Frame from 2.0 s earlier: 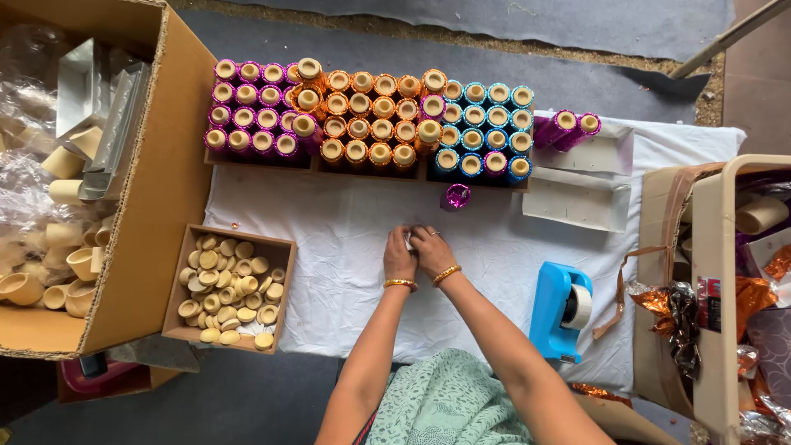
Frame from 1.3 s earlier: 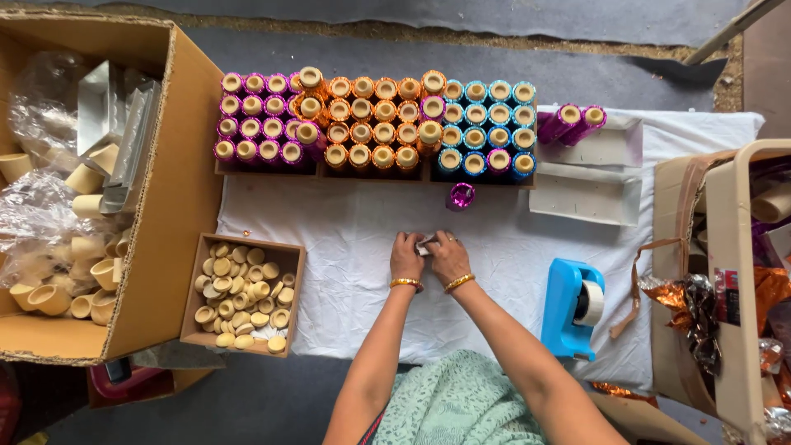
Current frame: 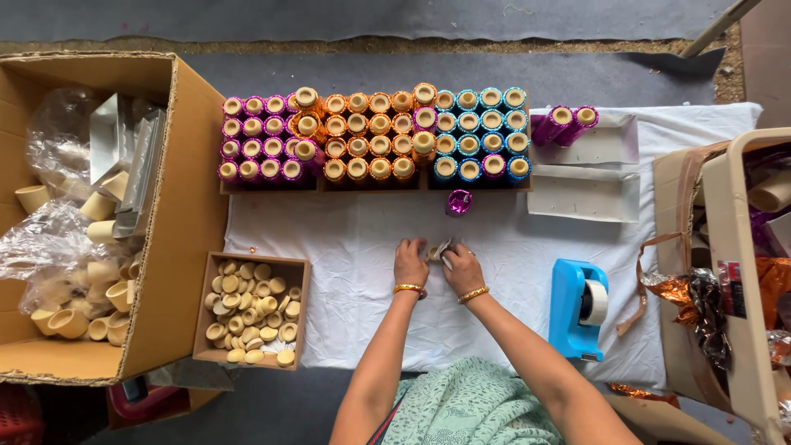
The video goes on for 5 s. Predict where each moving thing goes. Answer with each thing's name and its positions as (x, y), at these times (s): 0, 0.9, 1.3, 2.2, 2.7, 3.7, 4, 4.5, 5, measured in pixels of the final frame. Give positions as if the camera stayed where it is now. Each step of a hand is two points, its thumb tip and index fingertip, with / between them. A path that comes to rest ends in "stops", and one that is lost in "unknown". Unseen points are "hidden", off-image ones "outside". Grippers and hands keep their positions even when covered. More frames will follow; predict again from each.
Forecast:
small white cloth: (442, 251) (417, 233) (445, 246) (417, 234) (422, 242) (424, 233) (434, 240) (422, 236) (417, 240)
left hand: (427, 258)/(424, 242) (425, 253)/(415, 236) (422, 257)/(420, 234) (425, 250)/(416, 236) (421, 252)/(418, 235) (431, 256)/(417, 234) (429, 255)/(424, 240) (421, 239)/(417, 223) (418, 245)/(408, 221)
right hand: (444, 265)/(442, 252) (426, 248)/(419, 236) (447, 255)/(445, 243) (428, 241)/(419, 232) (432, 254)/(424, 246) (432, 240)/(427, 229) (435, 252)/(433, 241) (426, 242)/(420, 237) (423, 246)/(416, 240)

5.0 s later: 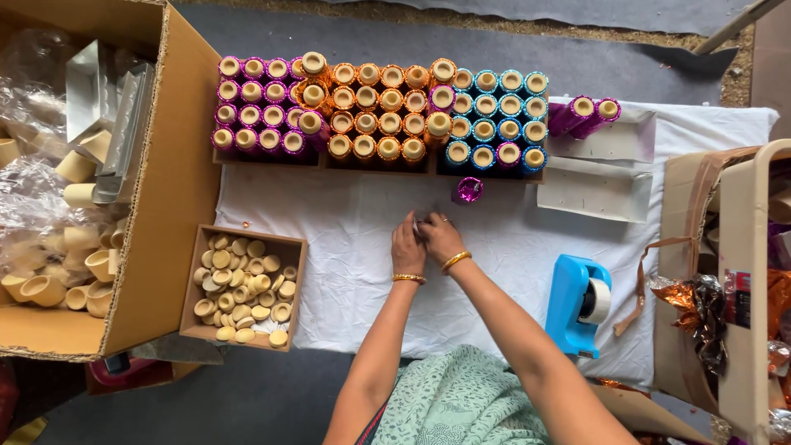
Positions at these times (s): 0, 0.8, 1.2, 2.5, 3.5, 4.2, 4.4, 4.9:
small white cloth: (418, 229) (436, 231) hidden (426, 240) hidden (445, 232) (449, 243) (431, 254)
left hand: (419, 234)/(412, 210) (424, 242)/(426, 214) (418, 238)/(414, 211) (421, 242)/(427, 229) (426, 239)/(426, 218) (417, 263)/(425, 249) (412, 271)/(420, 254) (426, 263)/(426, 247)
right hand: (424, 235)/(418, 228) (437, 244)/(436, 232) (426, 240)/(417, 229) (430, 247)/(426, 238) (428, 238)/(425, 231) (448, 244)/(447, 234) (451, 253)/(450, 242) (435, 265)/(432, 256)

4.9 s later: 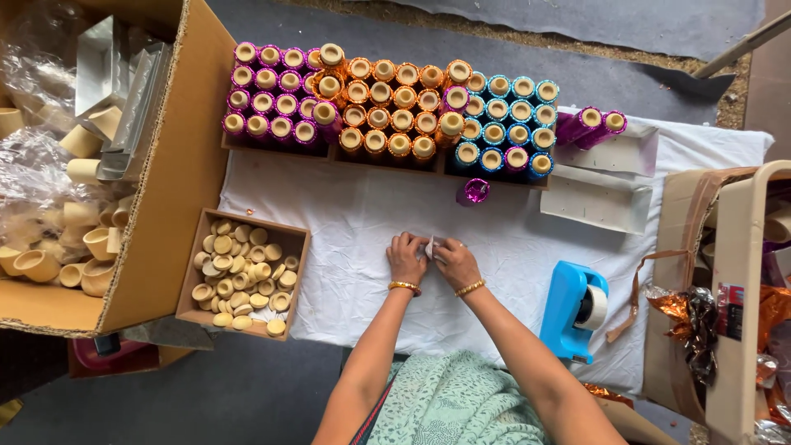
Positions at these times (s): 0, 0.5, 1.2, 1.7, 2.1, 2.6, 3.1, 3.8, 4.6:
small white cloth: (431, 248) (423, 250) (448, 233) (408, 238) (422, 251) (425, 252) (428, 242) (422, 250) (424, 249)
left hand: (426, 257)/(427, 241) (423, 256)/(430, 238) (421, 241)/(416, 225) (396, 236)/(404, 234) (424, 257)/(426, 245) (427, 246)/(423, 241) (429, 244)/(426, 236) (423, 246)/(419, 239) (423, 239)/(421, 233)
right hand: (435, 260)/(433, 250) (430, 257)/(426, 251) (446, 243)/(448, 232) (437, 254)/(427, 241) (430, 254)/(439, 242) (432, 249)/(442, 240) (432, 248)/(438, 237) (435, 246)/(429, 220) (433, 253)/(427, 231)

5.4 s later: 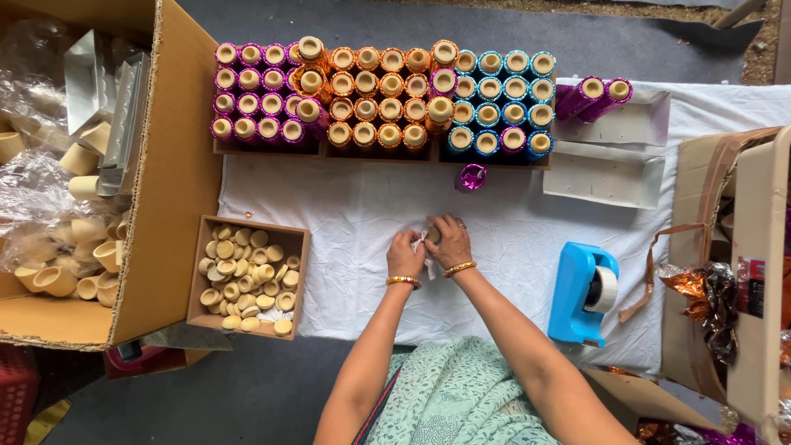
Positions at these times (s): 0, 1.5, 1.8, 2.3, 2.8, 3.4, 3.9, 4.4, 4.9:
small round wooden cap: (434, 234) hidden (424, 235) (426, 225) (411, 239) (424, 233) (409, 237) (404, 245) (414, 243)
small white cloth: (423, 248) (414, 227) (421, 246) (429, 252) (422, 221) (422, 235) (420, 225) (418, 223) (419, 234)
left hand: (421, 243)/(417, 238) (402, 219)/(423, 216) (409, 229)/(424, 222) (419, 235)/(438, 224) (406, 222)/(423, 219) (411, 228)/(425, 218) (405, 225)/(420, 216) (401, 217)/(422, 207) (401, 219)/(422, 214)
right hand: (426, 239)/(429, 216) (416, 240)/(411, 231) (421, 239)/(418, 225) (427, 227)/(423, 210) (417, 247)/(412, 229) (420, 234)/(419, 220) (412, 246)/(411, 228) (408, 256)/(405, 235) (421, 239)/(416, 232)

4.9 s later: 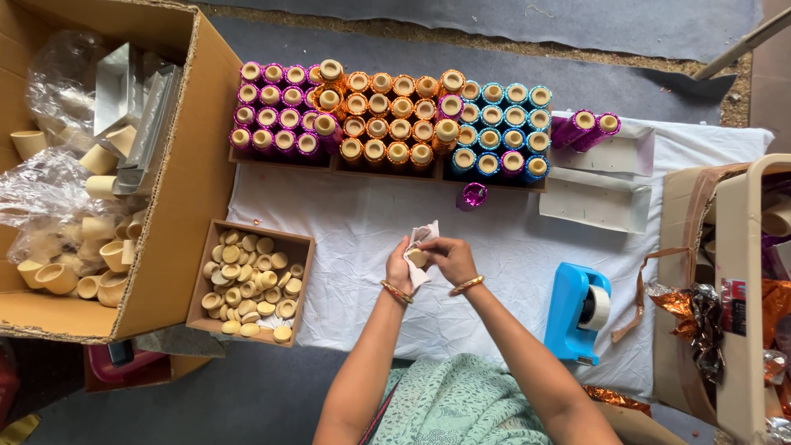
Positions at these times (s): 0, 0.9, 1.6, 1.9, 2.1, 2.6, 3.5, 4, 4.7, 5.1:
small round wooden cap: (418, 257) (425, 260) (423, 265) (435, 239) (436, 240) (442, 240) (435, 247) (440, 250) (441, 254) (449, 248)
small white cloth: (421, 251) (426, 246) (415, 248) (424, 245) (420, 248) (427, 254) (443, 274) (416, 249) (417, 270) (417, 280)
left hand: (405, 235)/(425, 231) (400, 235)/(433, 234) (409, 239)/(428, 229) (411, 236)/(414, 218) (414, 237)/(400, 224) (422, 237)/(419, 237) (435, 251)/(436, 248) (429, 260)/(435, 250) (432, 266)/(437, 257) (413, 256)/(416, 251)
right hand: (424, 254)/(420, 247) (427, 269)/(417, 251) (423, 273)/(416, 257) (436, 249)/(434, 228) (443, 243)/(438, 227) (448, 243)/(441, 229) (434, 253)/(433, 236) (445, 254)/(436, 244) (443, 257)/(437, 253) (444, 254)/(449, 241)

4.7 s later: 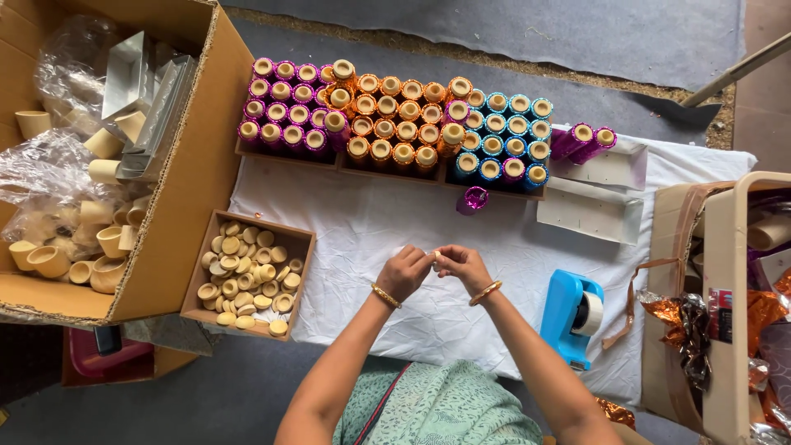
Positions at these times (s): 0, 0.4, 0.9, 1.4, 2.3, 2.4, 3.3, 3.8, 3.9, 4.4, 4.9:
small white cloth: (413, 269) (412, 279) (407, 274) (394, 264) (404, 265) (395, 263) (397, 267) (406, 267) (404, 268) (424, 273) (435, 274)
left hand: (429, 263)/(435, 254) (409, 255)/(412, 251) (417, 270)/(387, 247) (362, 257)/(360, 248) (365, 265)/(369, 252) (363, 266)/(372, 255) (365, 272)/(365, 240) (393, 279)/(392, 246) (392, 281)/(392, 249) (414, 279)/(420, 250) (420, 271)/(432, 255)
right hand: (439, 256)/(433, 253) (441, 254)/(445, 242) (444, 255)/(447, 240) (430, 276)/(427, 269) (447, 265)/(449, 249) (430, 262)/(426, 240) (433, 270)/(444, 266) (430, 268)/(436, 259) (422, 270)/(426, 260) (441, 275)/(446, 256) (440, 276)/(451, 261)

